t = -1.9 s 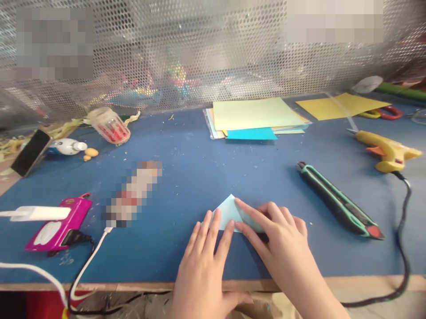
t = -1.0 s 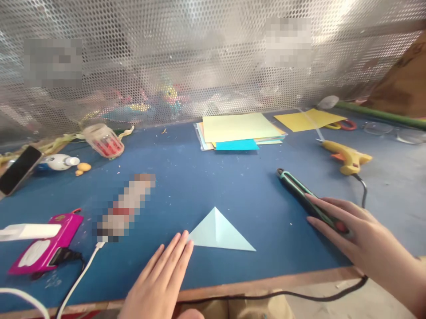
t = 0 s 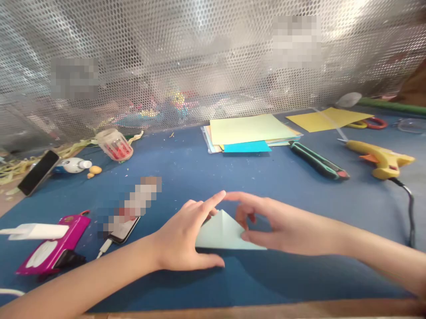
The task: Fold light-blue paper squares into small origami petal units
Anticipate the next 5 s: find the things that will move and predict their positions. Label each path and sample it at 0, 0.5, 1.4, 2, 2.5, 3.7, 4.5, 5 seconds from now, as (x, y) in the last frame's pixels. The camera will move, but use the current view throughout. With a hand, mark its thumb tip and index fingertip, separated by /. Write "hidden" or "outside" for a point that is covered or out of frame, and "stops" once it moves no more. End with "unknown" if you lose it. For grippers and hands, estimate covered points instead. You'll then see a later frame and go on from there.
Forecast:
light-blue origami paper: (224, 233) (224, 191) (226, 211) (227, 223) (224, 225) (228, 216) (228, 214) (224, 204)
left hand: (223, 259)/(224, 193) (206, 191)/(201, 186) (216, 206)/(224, 202) (217, 209)/(222, 213) (219, 211)/(220, 216) (221, 212)/(227, 210) (223, 210)/(223, 218) (220, 201)/(215, 212)
right hand: (247, 228)/(216, 198) (240, 179)/(236, 172) (226, 202)/(226, 204) (226, 208)/(227, 212) (223, 213)/(227, 216) (225, 206)/(227, 210) (224, 204)/(230, 213) (222, 210)/(221, 204)

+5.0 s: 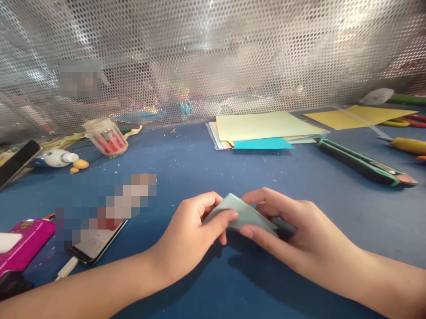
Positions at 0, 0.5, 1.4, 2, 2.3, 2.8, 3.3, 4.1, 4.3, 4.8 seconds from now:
light-blue origami paper: (241, 214) (239, 214) (253, 232) (245, 217) (248, 207) (254, 234) (259, 249) (239, 221) (241, 223) (239, 225)
left hand: (239, 210)/(231, 227) (241, 220)/(236, 233) (248, 230)/(259, 246) (253, 230)/(248, 213) (238, 208)/(237, 206) (247, 233)/(237, 238) (255, 243)/(257, 248) (242, 227)/(236, 252) (242, 223)/(239, 253) (236, 213)/(240, 247)
right hand: (242, 225)/(238, 214) (245, 215)/(240, 222) (259, 215)/(263, 228) (251, 213)/(255, 222) (252, 205)/(251, 211) (254, 223)/(240, 229) (259, 233)/(226, 222) (247, 218)/(224, 225) (247, 218)/(223, 217) (248, 222)/(223, 209)

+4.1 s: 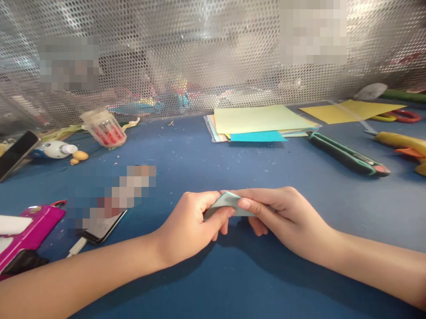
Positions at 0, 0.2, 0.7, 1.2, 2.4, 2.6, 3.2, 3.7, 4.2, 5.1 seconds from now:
light-blue origami paper: (230, 203) (232, 205) (230, 207) (221, 200) (218, 194) (219, 192) (222, 196) (223, 196) (230, 203) (230, 205)
left hand: (233, 209)/(227, 229) (233, 206)/(229, 229) (228, 196)/(230, 225) (216, 182)/(221, 206) (228, 196)/(232, 189) (226, 188)/(231, 188) (224, 182)/(228, 190) (224, 196)/(228, 199) (243, 219)/(234, 208) (235, 213)/(231, 213)
right hand: (237, 200)/(217, 207) (237, 200)/(217, 200) (238, 203)/(217, 194) (238, 204)/(222, 181) (253, 204)/(228, 205) (256, 200)/(226, 203) (249, 208)/(227, 214) (244, 210)/(236, 215) (242, 198)/(249, 206) (230, 206)/(249, 197)

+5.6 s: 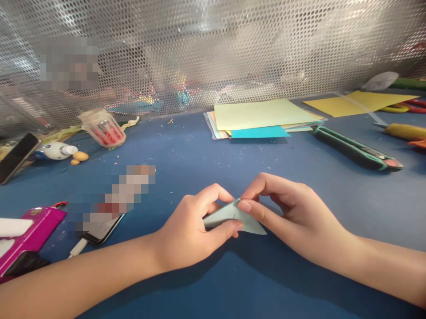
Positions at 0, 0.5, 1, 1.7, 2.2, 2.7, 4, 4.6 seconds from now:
light-blue origami paper: (236, 215) (228, 207) (233, 217) (245, 215) (231, 181) (231, 187) (228, 194) (228, 194)
left hand: (241, 225)/(232, 216) (241, 211)/(230, 208) (235, 209)/(229, 225) (238, 214)/(228, 228) (226, 187)/(232, 193) (234, 194)/(238, 208) (235, 196)/(249, 209) (235, 203)/(237, 214)
right hand: (236, 204)/(245, 213) (234, 214)/(239, 210) (230, 222)/(245, 225) (235, 206)/(244, 204) (235, 195)/(237, 179) (248, 190)/(248, 168) (252, 214)/(236, 213) (239, 211)/(248, 207)

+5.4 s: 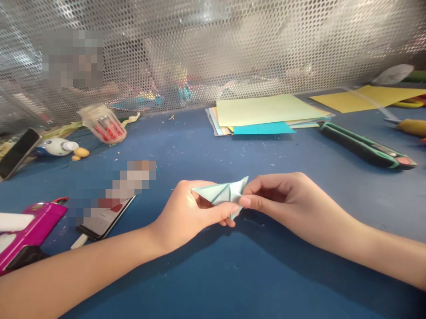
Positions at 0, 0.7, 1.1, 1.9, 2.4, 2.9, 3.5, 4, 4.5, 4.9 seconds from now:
light-blue origami paper: (228, 194) (230, 200) (233, 219) (233, 202) (232, 214) (225, 215) (236, 218) (238, 217) (239, 211) (234, 209)
left hand: (241, 208)/(236, 210) (244, 220)/(237, 223) (248, 238)/(239, 247) (243, 226)/(237, 163) (234, 196)/(231, 183) (240, 204)/(237, 193) (237, 200)/(232, 188) (236, 202)/(233, 188) (238, 200)/(235, 178) (232, 196)/(229, 190)
right hand: (234, 204)/(240, 211) (241, 206)/(256, 223) (246, 221)/(272, 250) (266, 212)/(247, 219) (249, 211)/(238, 217) (236, 219)/(244, 208) (237, 207)/(241, 199) (238, 205)/(243, 197) (244, 204)/(246, 189) (241, 218)/(245, 217)

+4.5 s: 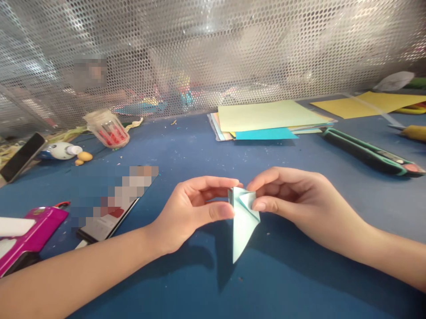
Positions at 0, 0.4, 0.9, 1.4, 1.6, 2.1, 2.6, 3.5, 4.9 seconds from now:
light-blue origami paper: (243, 220) (237, 218) (233, 226) (236, 228) (236, 228) (234, 224) (242, 226) (242, 213) (245, 205)
left hand: (242, 208)/(238, 185) (235, 203)/(232, 197) (240, 211)/(240, 203) (242, 216)/(236, 208) (242, 216)/(235, 211) (235, 212)/(233, 210) (245, 233)/(247, 229) (234, 204)/(236, 192) (241, 201)/(236, 206)
right hand: (248, 212)/(250, 197) (245, 227)/(250, 226) (239, 225)/(245, 220) (240, 209)/(246, 194) (242, 207)/(241, 196) (239, 227)/(240, 205) (238, 228)/(253, 242) (235, 218)/(243, 229) (266, 204)/(252, 214)

